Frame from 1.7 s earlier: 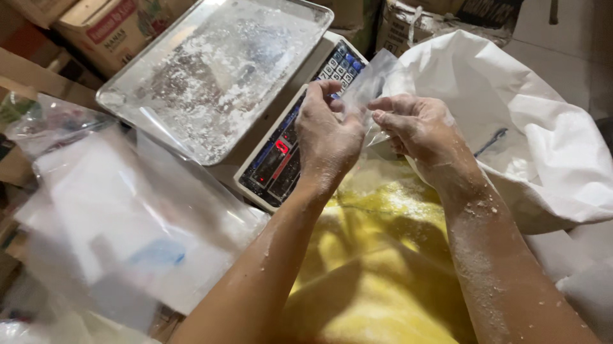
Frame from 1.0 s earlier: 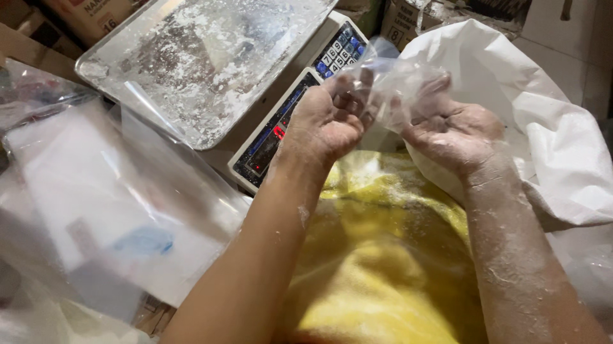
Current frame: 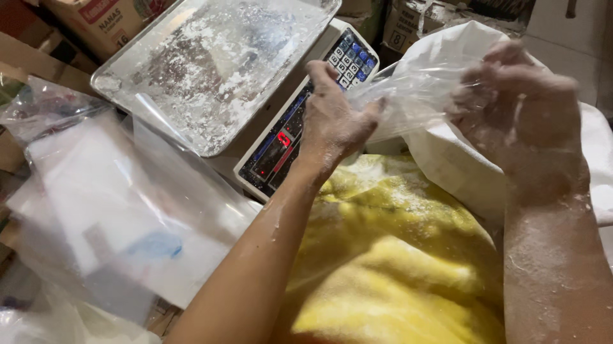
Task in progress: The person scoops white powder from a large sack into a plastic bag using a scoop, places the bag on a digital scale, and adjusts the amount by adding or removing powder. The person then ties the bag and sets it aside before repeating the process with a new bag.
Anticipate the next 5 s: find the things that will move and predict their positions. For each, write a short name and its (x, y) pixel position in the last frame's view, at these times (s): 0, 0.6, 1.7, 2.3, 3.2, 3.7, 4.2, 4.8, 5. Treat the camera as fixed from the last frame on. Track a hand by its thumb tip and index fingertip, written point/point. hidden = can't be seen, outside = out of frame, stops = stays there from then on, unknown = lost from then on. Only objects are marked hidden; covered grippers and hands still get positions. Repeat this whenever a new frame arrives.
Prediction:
clear plastic bag: (414, 97) (457, 35) (420, 10) (424, 17) (412, 26) stops
translucent plastic scoop cup: hidden hidden hidden (445, 127) (431, 138) (447, 141) hidden hidden hidden
left hand: (384, 106)/(337, 72) (387, 81)/(413, 89) (369, 32)/outside (369, 40)/outside (359, 46)/(367, 10) (358, 45)/(368, 8) stops
right hand: (492, 67)/(490, 64) (436, 103)/(500, 58) (447, 81)/(433, 86) (417, 116)/(440, 102) (405, 146)/(433, 127) (426, 143)/(448, 134) (417, 116)/(437, 112) (398, 121)/(406, 124) (397, 122)/(402, 129)

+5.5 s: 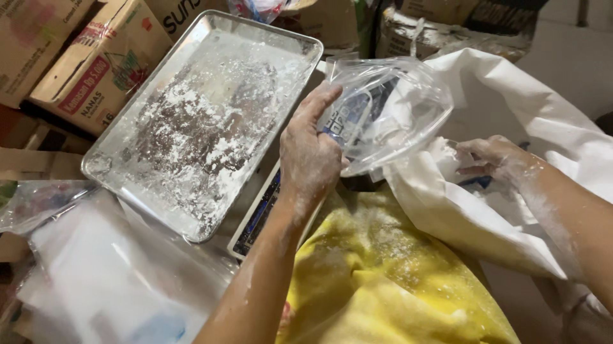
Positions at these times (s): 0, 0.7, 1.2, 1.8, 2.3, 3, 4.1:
clear plastic bag: (388, 113) (394, 106) (411, 84) (392, 146) (383, 139) (369, 136) (369, 112)
translucent plastic scoop cup: (450, 161) (502, 111) (506, 75) (460, 55) (438, 46) (466, 54) (441, 135)
left hand: (322, 138)/(337, 87) (362, 138)/(342, 93) (414, 120)/(415, 83) (448, 92)/(429, 32) (378, 97)/(375, 16) (353, 97)/(346, 28) (346, 87)/(340, 25)
right hand: (463, 145)/(461, 152) (567, 100)/(573, 103) (589, 47)/outside (417, 95)/(486, 13) (426, 87)/outside (494, 49)/outside (429, 159)/(464, 125)

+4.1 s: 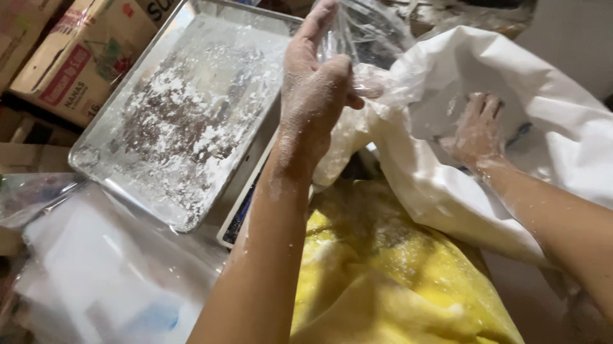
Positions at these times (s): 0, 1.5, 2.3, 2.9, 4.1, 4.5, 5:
clear plastic bag: (369, 96) (367, 89) (367, 90) (367, 94) (359, 119) (358, 121) (367, 130)
translucent plastic scoop cup: (450, 113) (433, 131) (449, 132) (431, 155) (463, 143) (482, 118) (514, 37)
left hand: (340, 68)/outside (335, 76)/(331, 9) (334, 75)/(332, 13) (337, 84)/(331, 15) (334, 91)/(326, 23) (334, 91)/(327, 22) (359, 83)/(380, 28)
right hand: (438, 139)/(475, 100) (424, 158)/(437, 119) (431, 148)/(439, 129) (418, 159)/(420, 151) (496, 127)/(496, 138) (543, 105)/(539, 115) outside

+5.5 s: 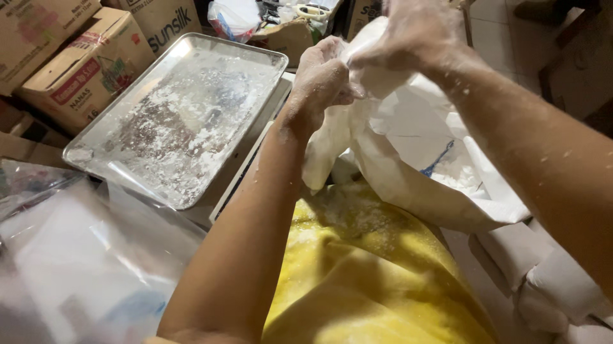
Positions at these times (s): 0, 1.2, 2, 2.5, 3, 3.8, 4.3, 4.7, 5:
translucent plastic scoop cup: (378, 57) (366, 46) (424, 148) (424, 172) (434, 188) (421, 160) (419, 144) (431, 117) (438, 91)
left hand: (340, 76)/(356, 56) (322, 84)/(315, 32) (323, 88)/(314, 38) stops
right hand: (356, 63)/(390, 19) (389, 27)/(419, 12) (435, 140)/(460, 136) (433, 187)/(431, 160) (438, 188)/(444, 187) (441, 151)/(449, 147) (447, 133)/(453, 134) (465, 102)/(476, 104) (476, 79)/(490, 88)

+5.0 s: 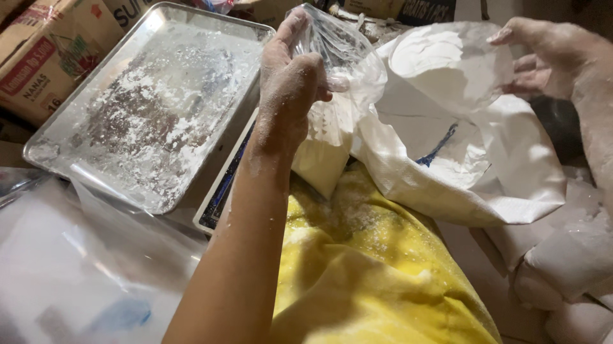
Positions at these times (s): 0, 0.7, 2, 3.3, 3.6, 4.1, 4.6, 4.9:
clear plastic bag: (335, 107) (338, 106) (335, 108) (325, 118) (332, 114) (336, 111) (335, 101) (338, 95)
translucent plastic scoop cup: (448, 63) (429, 121) (458, 49) hidden (412, 25) (415, 115) (416, 123) (411, 132)
left hand: (316, 69)/(301, 10) (317, 69)/(303, 12) (324, 56)/(325, 4) (302, 64)/outside (303, 60)/outside (308, 54)/(309, 0) (316, 50)/(326, 42) (313, 50)/(318, 30)
right hand: (495, 47)/(508, 58) (464, 106)/(466, 115) (498, 27)/(505, 36) unknown

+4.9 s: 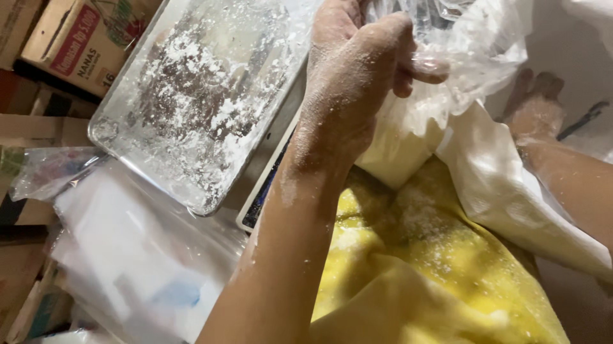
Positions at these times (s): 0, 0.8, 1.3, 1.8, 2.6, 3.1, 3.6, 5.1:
clear plastic bag: (431, 96) (422, 119) (413, 132) (438, 130) (427, 136) (426, 136) (430, 127) (426, 123)
translucent plastic scoop cup: (521, 101) (496, 130) (533, 114) outside (490, 20) (503, 10) hidden hidden
left hand: (400, 25)/outside (404, 18)/(399, 67) (398, 56)/outside (430, 81)/outside (432, 75)/outside (411, 82)/outside (401, 88)/outside (392, 115)/(381, 24)
right hand: (483, 114)/(519, 103) (502, 116)/(502, 123) (593, 103)/(593, 108) outside (447, 73)/outside (501, 35)/outside unknown

